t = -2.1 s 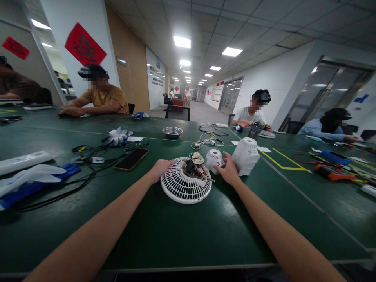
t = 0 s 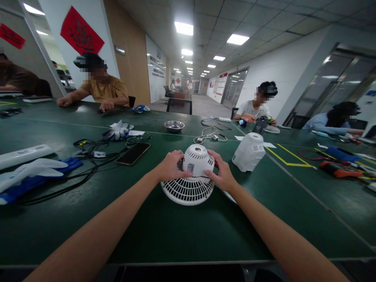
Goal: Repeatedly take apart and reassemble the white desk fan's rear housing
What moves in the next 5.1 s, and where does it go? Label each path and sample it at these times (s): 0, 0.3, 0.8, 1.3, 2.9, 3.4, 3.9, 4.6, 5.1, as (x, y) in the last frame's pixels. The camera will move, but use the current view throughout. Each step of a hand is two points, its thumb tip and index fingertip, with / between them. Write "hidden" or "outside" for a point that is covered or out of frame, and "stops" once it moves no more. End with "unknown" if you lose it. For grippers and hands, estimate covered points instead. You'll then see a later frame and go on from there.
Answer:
white round fan grille with motor: (187, 185) (188, 185) (188, 183) (193, 180) (194, 175) (200, 157) (197, 163) (185, 155) (186, 155)
white vented motor cover with label: (198, 161) (198, 161) (196, 161) (198, 164) (206, 159) (216, 166) (221, 153) (228, 160) (228, 160)
left hand: (191, 173)/(189, 160) (191, 175)/(190, 160) (190, 174)/(190, 160) (189, 171)/(192, 147) (179, 153)/(180, 154) (183, 153)/(182, 151) (185, 158)/(182, 158) (174, 154)/(172, 153) (175, 154)/(172, 153)
right hand: (205, 171)/(207, 151) (203, 172)/(206, 150) (201, 173)/(204, 150) (204, 176)/(209, 150) (207, 173)/(214, 149) (217, 157)/(206, 158) (219, 160)/(226, 147) (244, 151)/(253, 144) (240, 154)/(252, 154)

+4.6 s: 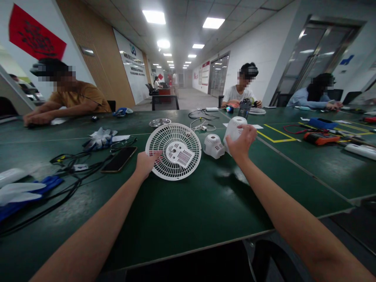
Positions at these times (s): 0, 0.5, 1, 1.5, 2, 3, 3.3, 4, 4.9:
white round fan grille with motor: (173, 151) (174, 151) (175, 151) (175, 151) (175, 151) (175, 151) (175, 152) (176, 152) (181, 167)
stack of white motor covers: (236, 135) (235, 133) (218, 131) (236, 131) (237, 133) stops
white vented motor cover: hidden hidden hidden hidden (241, 121) (208, 143) stops
left hand: (162, 152)/(160, 152) (162, 152)/(160, 151) (162, 151)/(161, 151) (162, 151)/(161, 151) (162, 151)/(161, 152) (162, 152)/(161, 152) (162, 152)/(161, 151) (161, 150)/(161, 152) (155, 144)/(166, 153)
right hand: (230, 136)/(238, 127) (228, 140)/(240, 138) (214, 140)/(225, 135) (232, 135)/(245, 131) (237, 132)/(252, 125) (210, 152)/(217, 147) (213, 152)/(216, 149) (212, 145)/(212, 146) (194, 163)/(198, 145)

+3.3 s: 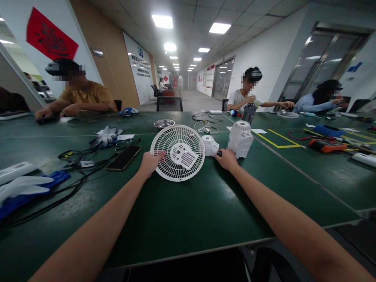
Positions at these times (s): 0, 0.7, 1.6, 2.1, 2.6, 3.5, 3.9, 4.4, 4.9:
white round fan grille with motor: (178, 153) (180, 153) (184, 168) (182, 171) (184, 172) (183, 176) (183, 176) (183, 179) (180, 183)
white vented motor cover: (210, 146) (210, 145) (210, 145) (207, 145) (206, 146) (202, 142) (201, 143) (186, 154) (188, 158)
left hand: (166, 152)/(165, 152) (165, 151)/(164, 152) (159, 145)/(169, 153) (171, 155)/(169, 152) (173, 155)/(170, 154) (186, 174)/(182, 149) (187, 174)/(182, 148) (186, 173)/(181, 145) (184, 171)/(183, 155)
right hand: (216, 154)/(219, 151) (216, 148)/(215, 149) (197, 164)/(201, 147) (208, 152)/(211, 137) (208, 156)/(212, 141) (213, 143)/(204, 146) (214, 143)/(205, 145) (197, 164)/(199, 144) (195, 170)/(195, 146)

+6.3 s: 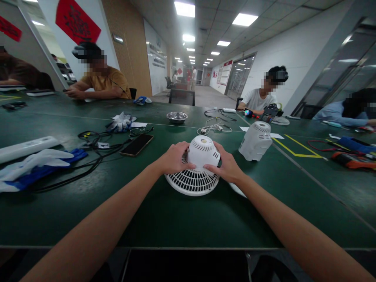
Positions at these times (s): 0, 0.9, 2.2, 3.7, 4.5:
white round fan grille with motor: (193, 176) (200, 172) (204, 150) (192, 151) (193, 151)
stack of white motor covers: (256, 141) (256, 141) (256, 141) (258, 141) (240, 135)
white vented motor cover: (203, 154) (204, 154) (220, 139) (235, 149) (235, 149)
left hand: (195, 166)/(197, 147) (200, 173)/(201, 136) (177, 137)/(183, 133) (180, 147)/(177, 147) (181, 147)/(179, 147)
right hand: (207, 167)/(211, 141) (213, 173)/(210, 144) (223, 148)/(223, 142) (252, 146)/(268, 142) (233, 144)/(245, 141)

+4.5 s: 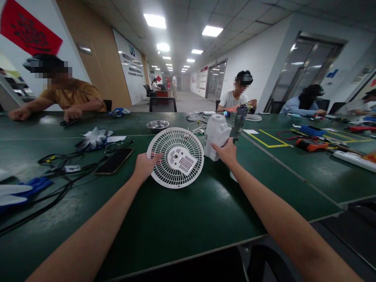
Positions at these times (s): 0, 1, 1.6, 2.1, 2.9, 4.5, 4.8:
white round fan grille with motor: (176, 157) (176, 157) (176, 157) (176, 157) (178, 155) hidden (178, 170)
stack of white motor covers: (217, 136) (238, 138) (236, 140) stops
white vented motor cover: hidden (242, 127) (210, 136) (207, 146) (205, 146) (201, 145) (194, 142)
right hand: (212, 145)/(223, 140) (236, 136)/(250, 132) (211, 147)/(221, 136) (208, 155)/(215, 155) (197, 153)/(193, 154) (212, 145)/(210, 148) (205, 149)/(206, 142)

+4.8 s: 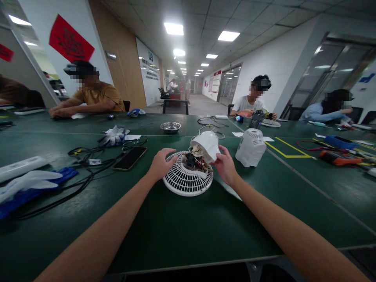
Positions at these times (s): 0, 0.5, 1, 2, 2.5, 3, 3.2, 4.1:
white round fan grille with motor: (188, 173) (190, 178) (187, 188) (188, 189) (188, 189) (187, 189) (187, 190) (191, 181)
white vented motor cover: (206, 146) (196, 158) (197, 162) stops
left hand: (176, 157)/(176, 151) (184, 168)/(185, 148) (190, 172)/(186, 162) (191, 176)/(190, 163) (191, 177)/(189, 164) (190, 177)/(189, 164) (190, 176)/(190, 163) (186, 169)/(188, 149)
right hand: (218, 154)/(219, 147) (206, 167)/(207, 150) (204, 175)/(204, 152) (200, 175)/(203, 154) (201, 176)/(202, 156) (200, 177)/(202, 155) (201, 177)/(201, 156) (198, 177)/(204, 149)

